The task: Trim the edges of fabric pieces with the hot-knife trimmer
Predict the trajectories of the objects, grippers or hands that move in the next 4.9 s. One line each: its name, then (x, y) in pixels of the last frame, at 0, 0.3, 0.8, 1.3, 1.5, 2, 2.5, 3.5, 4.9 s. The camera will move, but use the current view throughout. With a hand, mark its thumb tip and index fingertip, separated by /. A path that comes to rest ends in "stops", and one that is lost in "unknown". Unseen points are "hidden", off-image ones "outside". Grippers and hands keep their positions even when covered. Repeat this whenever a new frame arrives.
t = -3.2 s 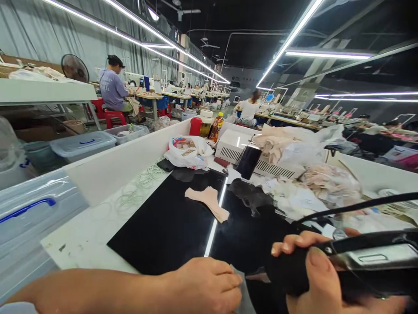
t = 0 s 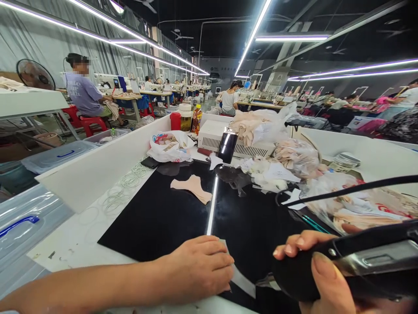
black hot-knife trimmer: hidden (365, 265) (359, 274) (361, 278) (359, 278) (361, 286) (329, 264) (225, 218) (231, 223)
sheer gray fabric piece: (238, 277) (245, 284) (246, 289) (247, 290) (247, 291) (246, 292) (219, 260) (192, 259) (194, 262)
left hand: (232, 288)/(230, 273) (247, 297)/(235, 282) (249, 296)/(239, 286) (244, 290)/(239, 289) (246, 292)/(241, 289) (246, 294)/(242, 288) (198, 269)/(204, 249) (188, 270)/(189, 251) (190, 268)/(185, 260)

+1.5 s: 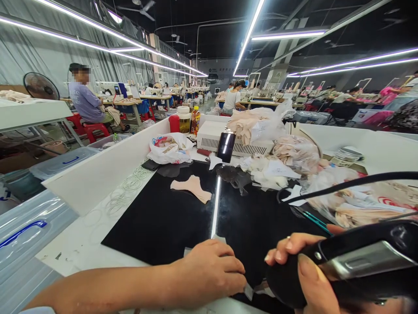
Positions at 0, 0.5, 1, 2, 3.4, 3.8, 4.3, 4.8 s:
black hot-knife trimmer: (346, 266) (346, 273) (316, 253) (218, 213) (225, 218) (224, 219) (220, 216) (221, 221)
sheer gray fabric piece: (246, 287) (245, 288) (217, 256) (191, 256) (194, 259) (193, 260) (190, 259) (189, 258)
left hand: (245, 287)/(240, 285) (244, 290)/(241, 285) (197, 265)/(203, 247) (187, 267)/(189, 249) (190, 265)/(185, 258) (186, 263)/(184, 256) (179, 271)/(183, 260) (178, 260)/(179, 255)
right hand: (290, 244)/(327, 230) (292, 258)/(324, 236) (278, 239)/(302, 215) (196, 206)/(217, 194) (206, 211)/(225, 197) (205, 216)/(222, 202) (200, 212)/(218, 199) (203, 216)/(218, 202)

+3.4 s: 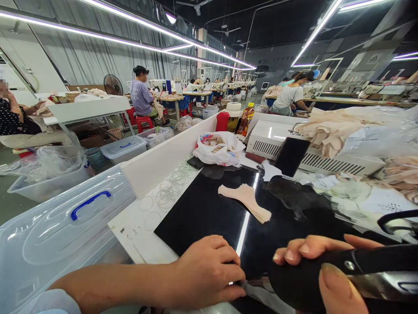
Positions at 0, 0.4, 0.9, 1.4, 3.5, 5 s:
black hot-knife trimmer: (356, 281) (356, 282) (346, 274) (352, 285) (407, 284) hidden
sheer gray fabric piece: (256, 293) (255, 294) (251, 291) (249, 288) (277, 291) (264, 293)
left hand: (252, 299)/(241, 284) (247, 295)/(241, 282) (237, 299)/(240, 287) (235, 285)/(233, 277) (254, 309)/(303, 281) (252, 309)/(285, 284)
right hand: (314, 254)/(341, 240) (310, 261)/(335, 246) (302, 253)/(328, 238) (308, 261)/(330, 244) (347, 253)/(385, 246) unknown

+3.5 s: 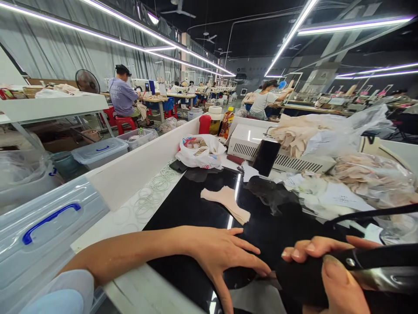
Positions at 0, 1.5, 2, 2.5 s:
black hot-knife trimmer: (359, 277) hidden hidden (417, 310)
sheer gray fabric piece: (256, 297) (245, 300) (255, 290) (255, 286)
left hand: outside/(279, 282) outside/(264, 287) (229, 289)/(227, 277) (257, 292)/(261, 267)

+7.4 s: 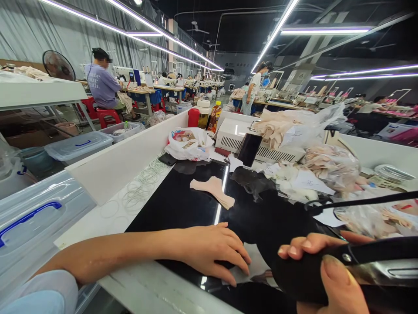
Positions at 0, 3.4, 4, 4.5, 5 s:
black hot-knife trimmer: (356, 273) outside outside outside outside
sheer gray fabric piece: (251, 266) (258, 270) (246, 264) (264, 275) (238, 246)
left hand: (238, 284)/(247, 281) (249, 311)/(261, 287) (241, 243)/(250, 242) (253, 248)/(247, 252) (243, 230)/(237, 226)
right hand: (310, 248)/(339, 235) (365, 250)/(403, 251) (400, 257)/(416, 243) (353, 296)/(358, 286) (254, 237)/(249, 230)

